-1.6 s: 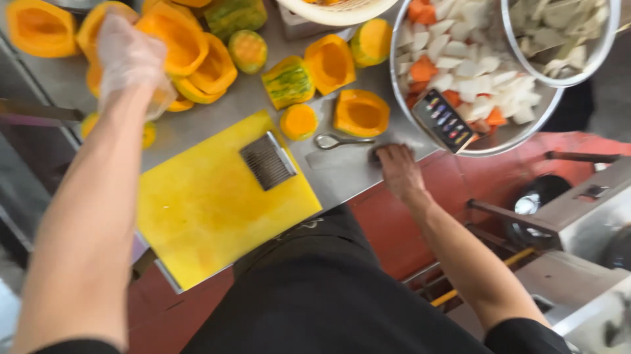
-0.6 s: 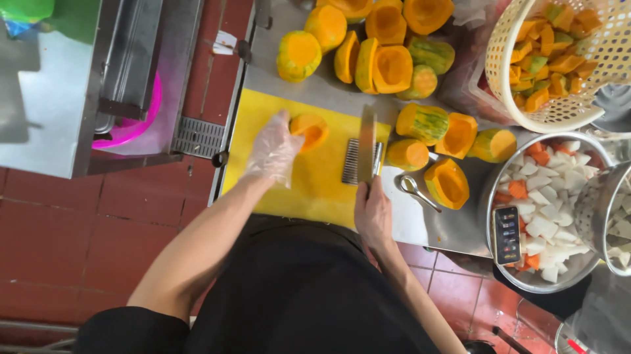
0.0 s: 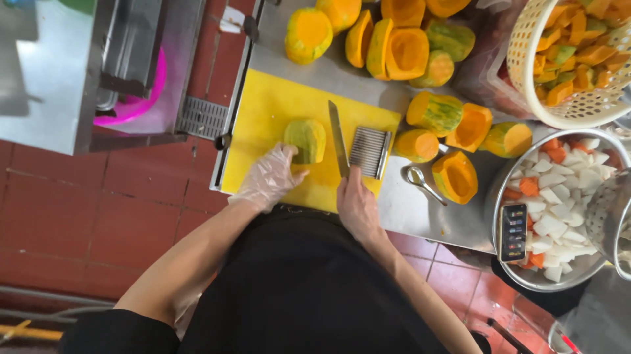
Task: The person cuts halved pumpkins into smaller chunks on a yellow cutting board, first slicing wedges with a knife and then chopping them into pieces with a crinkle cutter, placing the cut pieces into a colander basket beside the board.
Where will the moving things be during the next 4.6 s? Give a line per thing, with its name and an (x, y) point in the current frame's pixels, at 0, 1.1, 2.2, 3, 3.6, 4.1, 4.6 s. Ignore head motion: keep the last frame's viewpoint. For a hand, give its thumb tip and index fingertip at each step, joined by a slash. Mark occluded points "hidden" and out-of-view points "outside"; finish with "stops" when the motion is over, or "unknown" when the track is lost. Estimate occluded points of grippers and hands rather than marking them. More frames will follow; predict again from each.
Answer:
black-handled kitchen knife: (339, 146) (310, 134) (348, 163) (366, 137) (288, 147) (281, 142) (292, 138)
green-skinned pumpkin half: (306, 141) (312, 140) (346, 119) stops
orange-green striped pumpkin half: (359, 39) (359, 39) (357, 24) (274, 133) (280, 140) (277, 141) (290, 132)
left hand: (305, 173)/(293, 148) (301, 157)/(301, 133) (370, 54)/(358, 52) (286, 149)/(269, 125) (282, 162)/(267, 137) (278, 164)/(262, 143) (290, 154)/(274, 131)
right hand: (344, 180)/(350, 175) (317, 178)/(322, 166) (354, 194)/(359, 190) (373, 170)/(383, 168) (317, 166)/(311, 158) (308, 171)/(306, 157) (316, 168)/(316, 158)

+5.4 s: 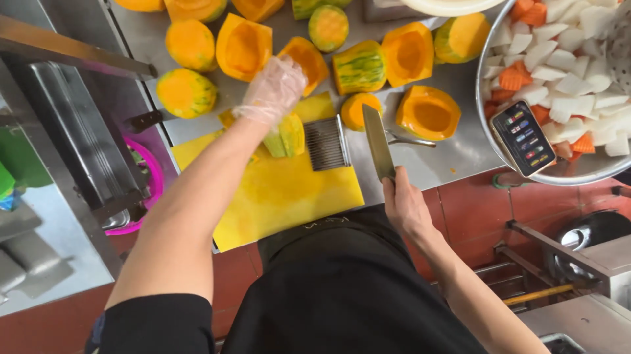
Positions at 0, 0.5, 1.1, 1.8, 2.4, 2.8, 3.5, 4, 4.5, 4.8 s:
black-handled kitchen knife: (380, 148) (332, 154) (268, 190) (261, 187) (274, 185) (292, 168) (454, 186) (396, 153) (246, 187) (232, 188)
yellow-green pumpkin half: (304, 64) (272, 199) (261, 198) (260, 191) (264, 186) (264, 159) (263, 148) stops
large orange pumpkin half: (428, 113) (428, 113) (428, 113) (428, 113) (428, 113) (428, 113) (419, 104) (292, 196) (216, 205) (215, 204)
left hand: (288, 84)/(290, 82) (272, 208)/(271, 196) (266, 216)/(259, 195) (266, 219)/(257, 194) (271, 213)/(257, 190) (270, 180)/(254, 163) (404, 126)/(406, 122) (307, 214)/(302, 200) (230, 225)/(219, 218) (227, 220)/(219, 197)
right hand: (384, 181)/(392, 177) (352, 183)/(356, 172) (297, 224)/(293, 208) (287, 228)/(286, 211) (298, 212)/(297, 201) (310, 184)/(304, 169) (443, 212)/(450, 203) (391, 186)/(397, 179) (272, 209)/(271, 198) (263, 217)/(261, 209)

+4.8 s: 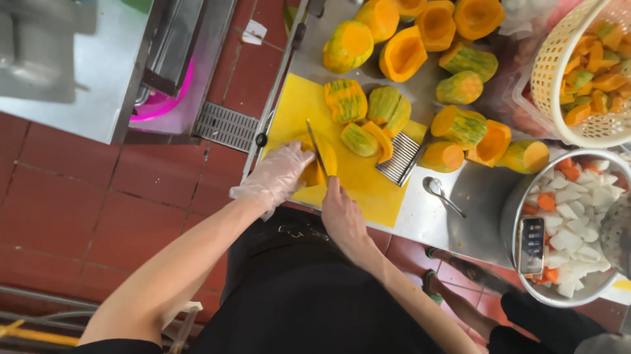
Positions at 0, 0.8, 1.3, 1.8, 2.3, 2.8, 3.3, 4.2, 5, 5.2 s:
black-handled kitchen knife: (318, 155) (326, 165) (322, 168) (336, 172) (387, 182) (333, 165) (319, 154) (305, 161) (299, 159) (304, 155)
large orange pumpkin half: (315, 159) (324, 167) (332, 162) (318, 161) (325, 160) (305, 165) (308, 157) (305, 164) (305, 158) (310, 156)
left hand: (301, 180)/(309, 155) (311, 190)/(323, 136) (300, 181)/(321, 145) (314, 203)/(304, 146) (326, 172)/(298, 144) (296, 167)/(279, 161) (300, 153)/(285, 164) (298, 157)/(284, 175) (298, 157)/(278, 168) (299, 154)/(283, 160)
right hand: (330, 196)/(333, 188) (335, 197)/(339, 177) (330, 200)/(333, 189) (347, 215)/(355, 205) (396, 219)/(398, 210) (346, 202)/(355, 197) (326, 192)/(334, 190) (312, 204)/(319, 197) (307, 196)/(311, 189) (310, 194)/(317, 192)

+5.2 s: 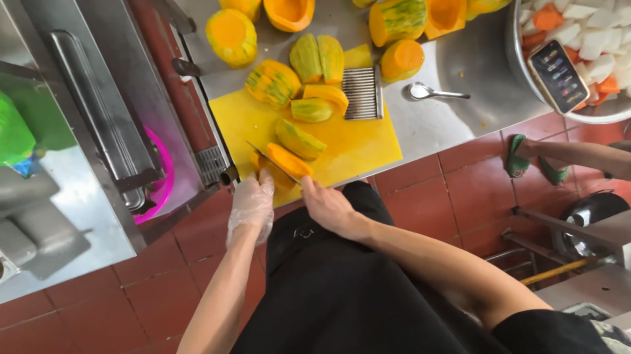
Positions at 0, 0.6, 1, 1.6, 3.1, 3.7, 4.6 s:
black-handled kitchen knife: (278, 166) (376, 131) (366, 129) (337, 148) (327, 152) (337, 147) (378, 135)
yellow-green pumpkin half: (318, 104) (318, 104) (318, 104) (318, 104) (318, 104) (318, 104) (304, 160)
large orange pumpkin half: (281, 165) (259, 125) hidden hidden hidden hidden hidden
pumpkin quarter: (300, 139) (300, 139) (310, 148) (325, 156) (326, 151) (321, 142) (333, 137)
left hand: (269, 170)/(264, 181) (294, 150)/(272, 115) (297, 156)/(310, 131) (324, 181)/(323, 164) (334, 183)/(321, 160) (326, 170)/(310, 146) (307, 185)/(303, 171)
right hand: (306, 195)/(310, 189) (388, 168)/(398, 163) (388, 159)/(396, 154) (366, 172)/(374, 169) (350, 179)/(355, 175) (358, 175)/(364, 170) (400, 163)/(402, 151)

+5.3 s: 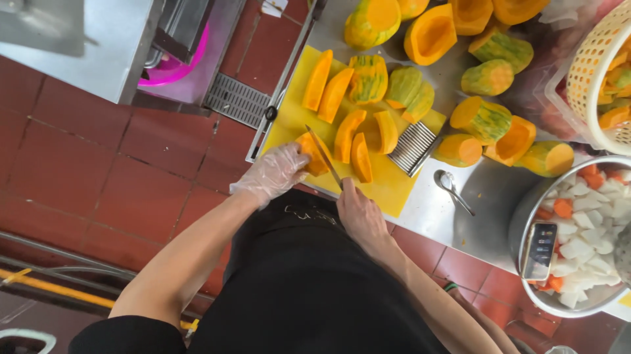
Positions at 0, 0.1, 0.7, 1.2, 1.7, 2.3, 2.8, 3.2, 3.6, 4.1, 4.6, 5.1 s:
black-handled kitchen knife: (325, 159) (325, 160) (322, 159) (319, 157) (404, 174) (410, 167) (311, 144) (306, 150) (304, 152) (304, 160) (392, 156) (438, 198)
yellow-green pumpkin half: (313, 154) (314, 155) (316, 155) (318, 154) (339, 152) hidden hidden hidden hidden hidden hidden hidden
small yellow pumpkin wedge: (385, 132) (385, 132) (385, 132) (385, 132) (385, 132) (372, 125) (297, 149) (301, 149) (300, 150) (301, 152) (320, 137) (329, 133)
left hand: (305, 177)/(305, 162) (306, 177)/(304, 163) (305, 176)/(304, 162) (306, 176)/(308, 158) (350, 163)/(352, 146) (369, 135)/(363, 117) (288, 144)/(278, 153) (290, 143)/(283, 152) (287, 145)/(283, 155) (290, 148)/(282, 156) (318, 141)/(306, 140) (326, 129)/(321, 125)
right hand: (342, 195)/(347, 188) (340, 195)/(346, 189) (335, 199)/(342, 188) (334, 192)/(338, 185) (394, 204)/(400, 204) (399, 198)/(404, 197) (323, 182)/(328, 177) (322, 187)/(326, 185) (320, 191)/(326, 188) (318, 192)/(321, 185) (379, 190)/(386, 191) (423, 218)/(433, 215)

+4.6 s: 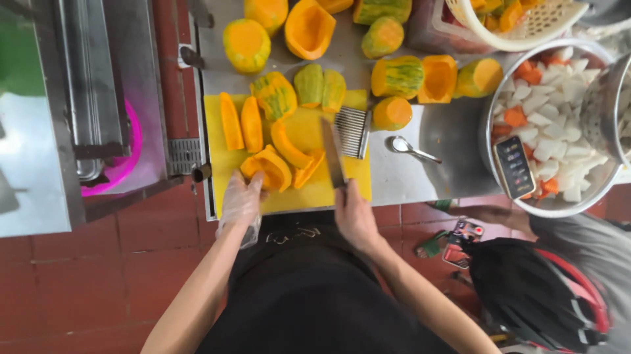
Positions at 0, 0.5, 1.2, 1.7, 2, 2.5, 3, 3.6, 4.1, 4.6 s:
black-handled kitchen knife: (333, 155) (399, 170) (465, 169) stops
steel crinkle cutter: (353, 133) (353, 133) (353, 133) (355, 132) (369, 132) (331, 172) (282, 179) (280, 177) (265, 185) (302, 191)
small yellow pumpkin wedge: (262, 169) (272, 160) (264, 174) (274, 182) (279, 183) (280, 182) (269, 187) (264, 186) (259, 187) (271, 184)
left hand: (261, 174)/(253, 178) (265, 159)/(263, 156) (262, 178)/(252, 174) (271, 192)/(264, 173) (273, 194)/(268, 174) (273, 193)/(265, 176) (268, 194)/(265, 182) (258, 202)/(252, 182) (250, 196)/(250, 185) (265, 197)/(263, 168)
right hand: (336, 192)/(343, 190) (394, 195)/(403, 187) (432, 161)/(441, 152) (360, 139)/(377, 133) (363, 137)/(385, 131) (332, 181)/(345, 167) (291, 191)/(296, 185) (289, 188)/(295, 186) (280, 196)/(281, 193) (305, 199)/(317, 192)

